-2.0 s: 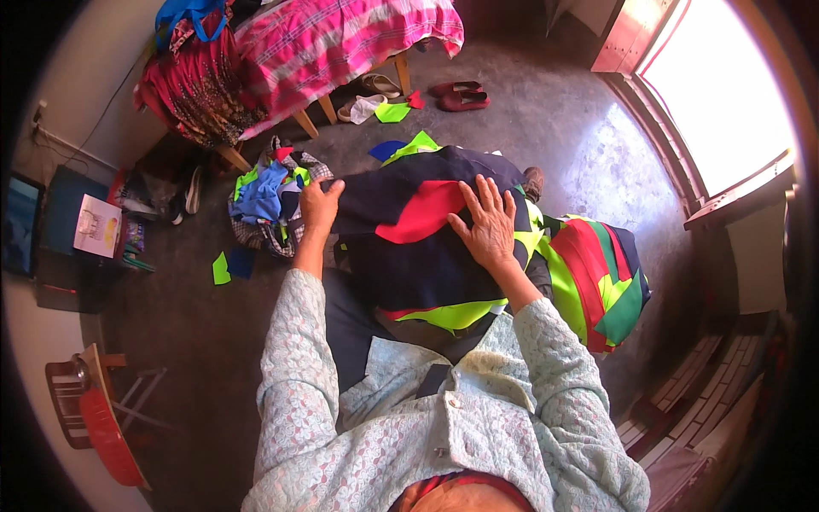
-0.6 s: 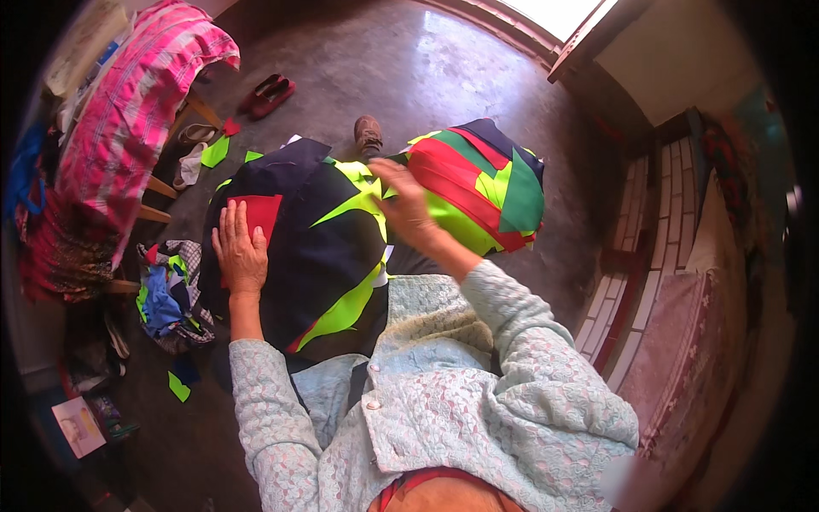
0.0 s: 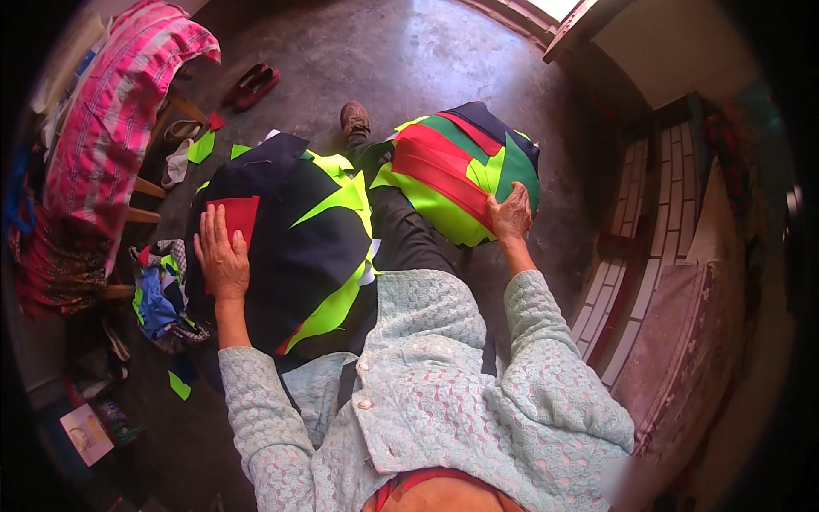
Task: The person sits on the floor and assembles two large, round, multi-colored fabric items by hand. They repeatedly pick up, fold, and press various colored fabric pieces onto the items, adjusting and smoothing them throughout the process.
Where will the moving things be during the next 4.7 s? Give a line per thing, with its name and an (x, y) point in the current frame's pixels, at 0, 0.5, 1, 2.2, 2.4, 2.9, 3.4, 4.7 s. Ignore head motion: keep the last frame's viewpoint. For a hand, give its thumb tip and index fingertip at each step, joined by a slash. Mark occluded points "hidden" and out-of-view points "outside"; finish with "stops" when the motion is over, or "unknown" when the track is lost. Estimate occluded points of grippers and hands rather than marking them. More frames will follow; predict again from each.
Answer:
green triangular fabric piece: (518, 173) (522, 164) (445, 74) (310, 187) (299, 198) stops
long navy fabric strip: (484, 119) (484, 119) (484, 119) (484, 119) (484, 119) (484, 119) (488, 120) (529, 96)
right hand: (493, 194)/(513, 185) (521, 187)/(523, 190) (447, 116)/(446, 106) (298, 270)/(277, 229) (329, 234)/(318, 198) (478, 151)/(484, 136) (475, 154)/(484, 137) (521, 120)/(548, 93)

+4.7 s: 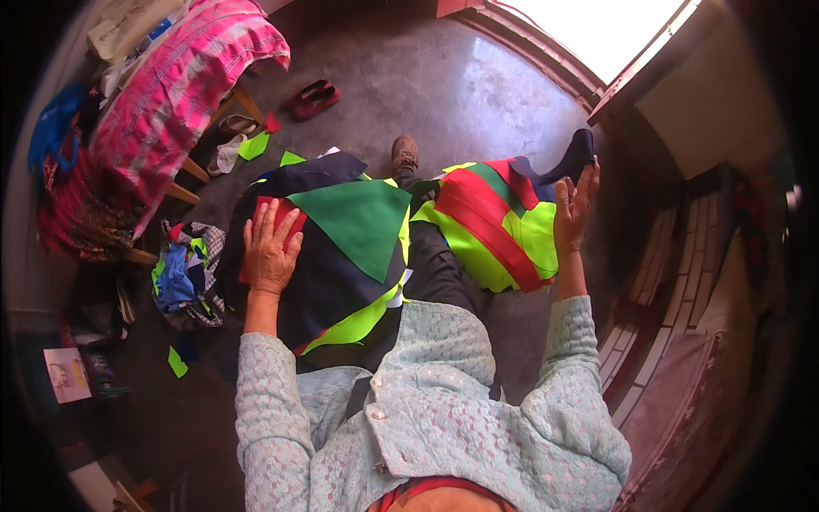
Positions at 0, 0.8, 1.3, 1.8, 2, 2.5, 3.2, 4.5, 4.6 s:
long navy fabric strip: (571, 159) (329, 275) (361, 309) (306, 292) (247, 254) (304, 257) (316, 252) (346, 233) (346, 233)
left hand: (298, 234)/(294, 209) (410, 295)/(390, 251) (370, 322)/(364, 299) (255, 313)/(262, 292) (193, 285)/(191, 273) (234, 302)/(235, 294) (235, 311)/(234, 295) (324, 269)/(304, 236) (324, 269)/(304, 235)
right hand: (560, 180)/(588, 157) (364, 340)/(367, 284) (410, 276)/(422, 257) (431, 231)/(406, 213) (411, 180)/(380, 161) (418, 219)/(403, 204) (430, 204)/(427, 191) (529, 203)/(538, 203) (529, 203)/(538, 204)

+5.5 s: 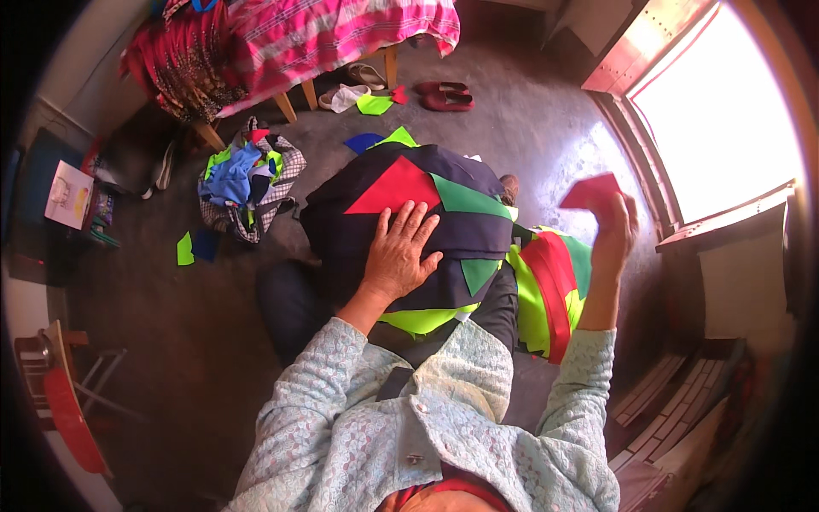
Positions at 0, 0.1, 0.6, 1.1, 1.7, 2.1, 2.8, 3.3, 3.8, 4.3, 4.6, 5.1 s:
red tapered fabric piece: (591, 193) (570, 153) (425, 185) (446, 182) (439, 180) (465, 185) stops
rounded neon yellow fabric piece: (577, 307) (577, 307) (577, 307) (577, 307) (577, 307) (577, 307) (592, 317) (593, 317) (586, 298) (538, 178) (392, 175) (386, 187)
left hand: (438, 254)/(434, 217) (440, 254)/(435, 216) (441, 254)/(435, 217) (439, 254)/(434, 217) (427, 252)/(419, 208) (422, 248)/(417, 207) unknown
right hand: (616, 198)/(612, 197) (603, 169)/(598, 163) (482, 183)/(489, 184) (506, 183)/(513, 174) (425, 211)/(435, 179) (462, 224)/(474, 196) (563, 312)/(581, 311) (572, 313)/(576, 318) (616, 300)/(610, 290) (554, 169)/(545, 164) (364, 213)/(374, 193) (382, 239)/(386, 215)

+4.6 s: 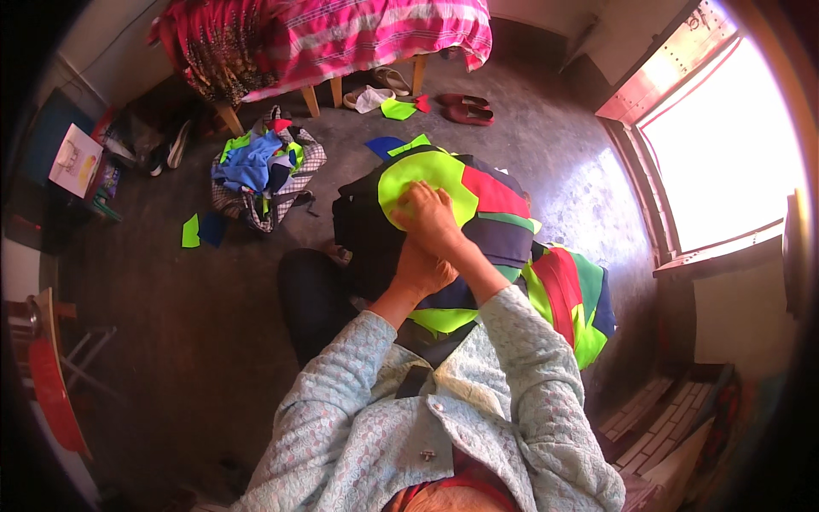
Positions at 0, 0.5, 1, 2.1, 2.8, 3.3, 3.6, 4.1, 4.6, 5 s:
green curved fabric piece: (589, 282) (589, 282) (589, 282) (589, 282) (602, 242) (481, 188) (466, 209) (481, 220) (480, 220) (472, 216)
left hand: (460, 255)/(457, 223) (458, 254)/(455, 231) (444, 257)/(451, 237) (435, 251)/(438, 223) (448, 252)/(448, 225) (454, 253)/(451, 227) (453, 253)/(445, 229) (446, 253)/(447, 221) (438, 253)/(449, 229) (431, 251)/(444, 227)
right hand: (397, 212)/(407, 194) (415, 239)/(421, 216) (530, 293)/(529, 290) (576, 304)/(579, 307) (626, 231)/(626, 229) (503, 238)/(500, 230) (508, 255)/(501, 244) (523, 252)/(516, 243) (511, 251)/(517, 231) (480, 262)/(495, 233)

